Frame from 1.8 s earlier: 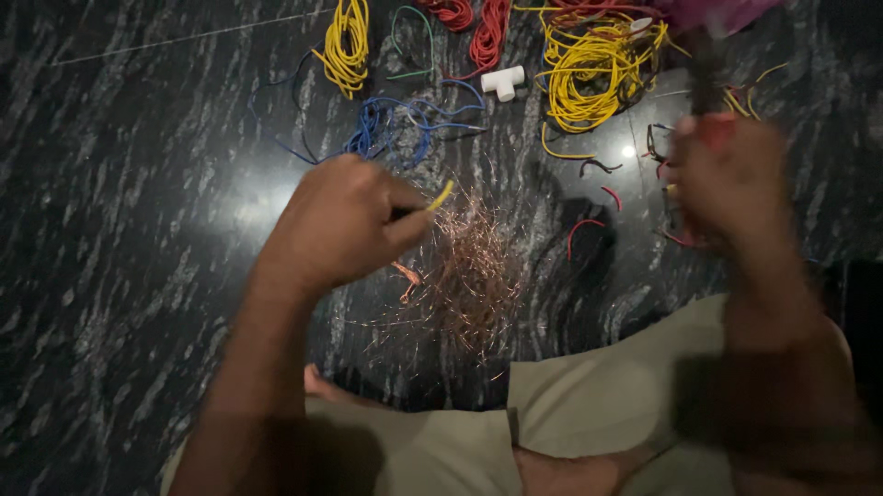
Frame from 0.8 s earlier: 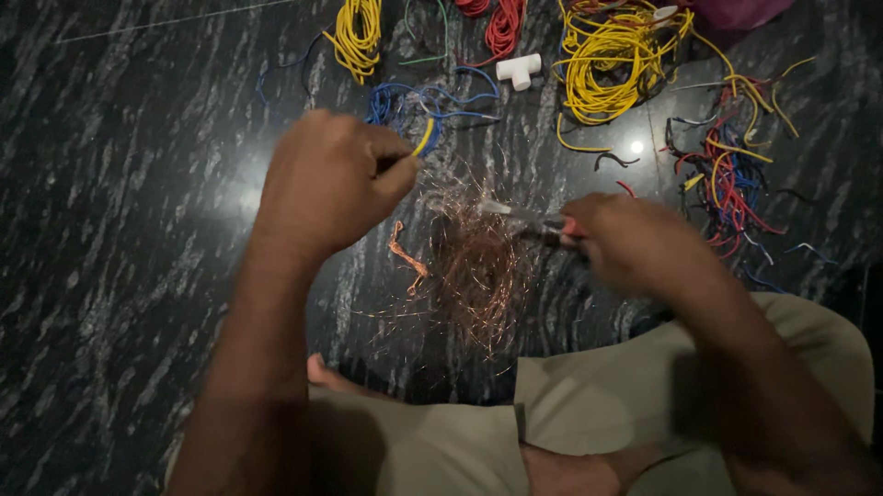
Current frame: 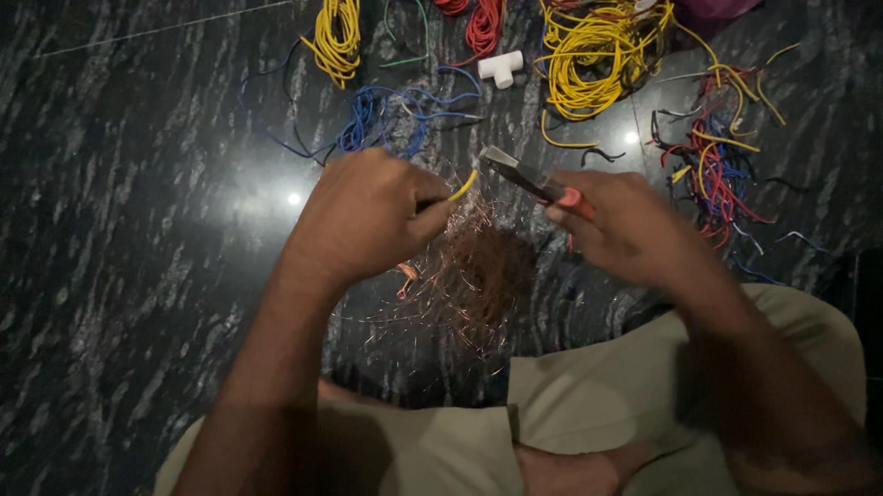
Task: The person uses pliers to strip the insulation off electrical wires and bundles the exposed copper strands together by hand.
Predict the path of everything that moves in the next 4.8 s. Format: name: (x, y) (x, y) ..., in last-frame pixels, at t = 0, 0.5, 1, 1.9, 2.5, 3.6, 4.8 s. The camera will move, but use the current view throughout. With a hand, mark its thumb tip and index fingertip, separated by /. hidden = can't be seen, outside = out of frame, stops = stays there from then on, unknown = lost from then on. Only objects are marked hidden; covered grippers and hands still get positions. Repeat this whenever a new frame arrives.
red-handled pliers: (566, 200) (568, 194) (802, 102) (557, 225) (610, 193) (649, 178) (648, 198)
short yellow wire: (464, 187) (463, 176) (387, 159) (171, 210) (185, 248) (248, 199) (236, 264)
bundle of copper strands: (466, 273) (466, 273) (466, 273) (466, 273) (466, 273) (466, 273) (455, 238)
left hand: (446, 206)/(429, 212) (446, 197)/(435, 197) (380, 185)/(364, 203) (188, 165)/(186, 171) (196, 196)/(196, 200) (243, 211)/(231, 185) (469, 225)/(425, 221)
right hand: (551, 211)/(561, 208) (547, 206)/(582, 210) (752, 96)/(749, 135) (555, 237)/(567, 225) (603, 211)/(609, 208) (624, 203)/(654, 166) (481, 231)/(518, 173)

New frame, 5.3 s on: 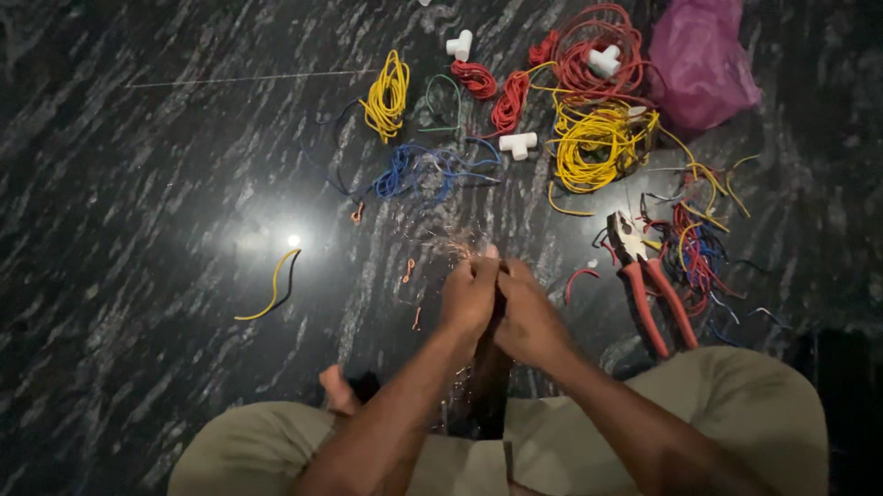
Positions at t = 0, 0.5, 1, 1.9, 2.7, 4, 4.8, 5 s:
bundle of copper strands: (472, 262) (471, 271) (483, 244) (504, 263) (536, 267) (488, 272) (469, 240) (463, 243)
left hand: (493, 252)/(496, 273) (468, 231)/(485, 258) (478, 206)/(492, 227) (546, 268)/(506, 179) (566, 333)/(573, 282) (495, 246)/(485, 229) (482, 212)/(518, 218) (457, 202)/(496, 211)
right hand: (500, 310)/(482, 277) (522, 257)/(520, 229) (496, 278)/(488, 275) (535, 277)/(527, 277) (533, 292)/(519, 272) (492, 293)/(507, 298) (496, 277)/(492, 237) (527, 247)/(528, 217)

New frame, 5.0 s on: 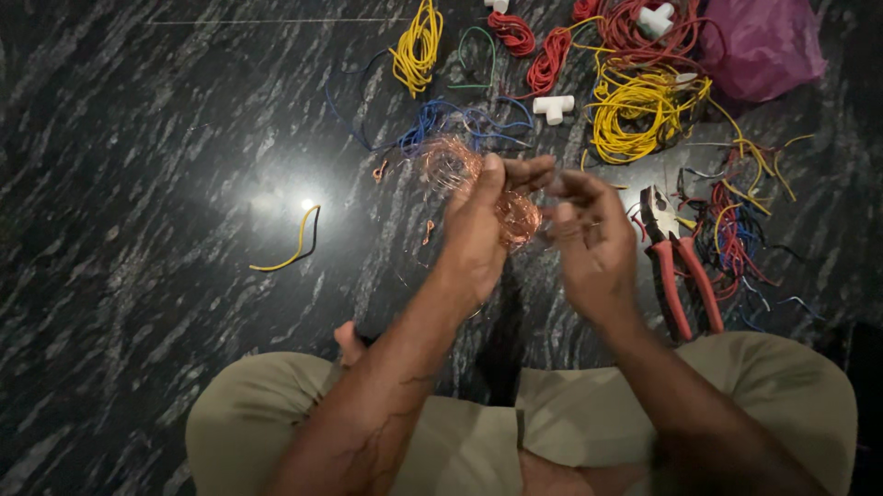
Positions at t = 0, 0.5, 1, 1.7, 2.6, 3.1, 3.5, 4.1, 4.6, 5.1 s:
bundle of copper strands: (494, 197) (506, 200) (512, 200) (541, 221) (529, 264) (516, 212) (485, 215) (467, 212) (499, 212) (524, 227)
left hand: (488, 155)/(529, 167) (479, 151)/(511, 176) (516, 172)/(544, 199) (543, 196)/(559, 238) (553, 268)/(545, 287) (502, 168)/(519, 192) (455, 177)/(480, 195) (419, 146)/(448, 166) (528, 183)/(517, 166) (560, 248)/(544, 224)
right hand: (561, 207)/(563, 175) (514, 253)/(514, 233) (551, 225)/(552, 219) (567, 216)/(559, 205) (531, 264)/(515, 214) (542, 214)/(528, 200) (505, 258)/(490, 217) (485, 271)/(473, 233) (524, 238)/(513, 225) (575, 215)/(576, 187)

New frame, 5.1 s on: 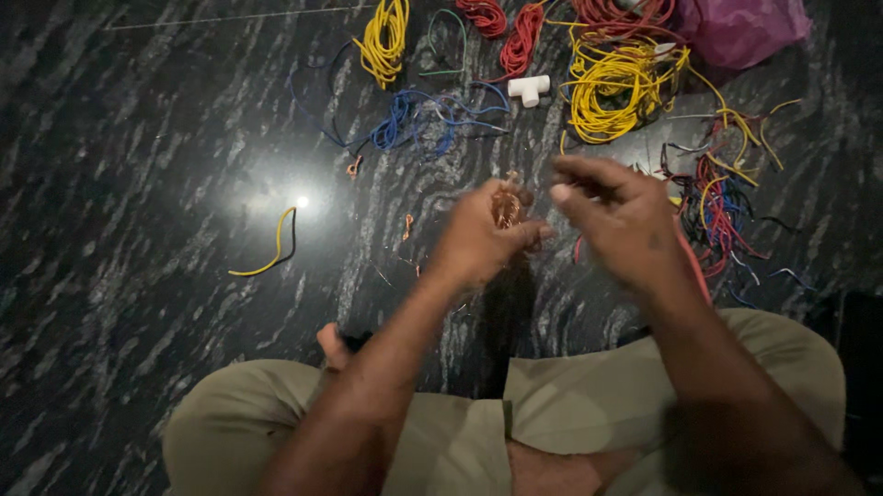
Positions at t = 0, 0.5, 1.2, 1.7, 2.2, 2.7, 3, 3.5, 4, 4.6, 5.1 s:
bundle of copper strands: (506, 209) (506, 205) (513, 203) (516, 239) (549, 242) (517, 207) (547, 166) (536, 160) (533, 169) (539, 149) (482, 180)
left hand: (545, 229)/(528, 205) (529, 221)/(522, 189) (537, 203)/(544, 193) (537, 285)/(544, 213) (542, 220)/(565, 172) (536, 216)/(510, 136) (382, 140)/(353, 134) (369, 213)/(357, 215) (455, 198)/(418, 169) (435, 185)/(429, 184) (482, 199)/(484, 194)
right hand: (556, 195)/(556, 165) (534, 211)/(528, 192) (542, 227)/(533, 185) (527, 245)/(514, 218) (543, 232)/(531, 228) (525, 217)/(516, 182) (573, 172)/(572, 156) (559, 169)/(558, 157) (552, 175)/(551, 162) (559, 169)/(563, 149) (505, 203)/(492, 181)

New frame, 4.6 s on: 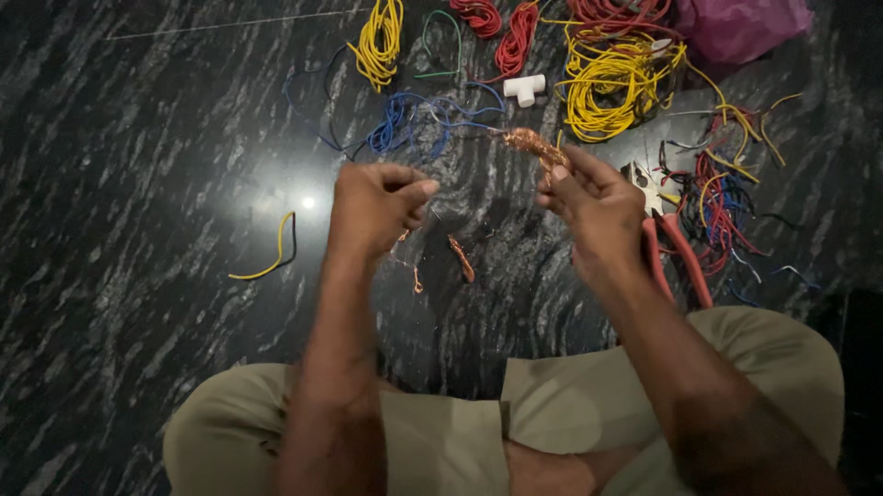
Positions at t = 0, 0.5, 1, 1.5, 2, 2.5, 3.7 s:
bundle of copper strands: (538, 147) (479, 180) (504, 172) (436, 222) (288, 163) (313, 160) (333, 162)
left hand: (433, 186)/(427, 185) (479, 201)/(481, 195) (469, 163)/(474, 157) (472, 200)/(466, 189) (288, 113)/(341, 150) (325, 114)/(348, 164) (359, 132)/(371, 149)
right hand: (559, 168)/(563, 147) (502, 204)/(490, 181) (517, 195)/(516, 180) (468, 254)/(455, 236) (433, 321)/(444, 259) (468, 250)/(473, 243) (481, 292)/(485, 281)

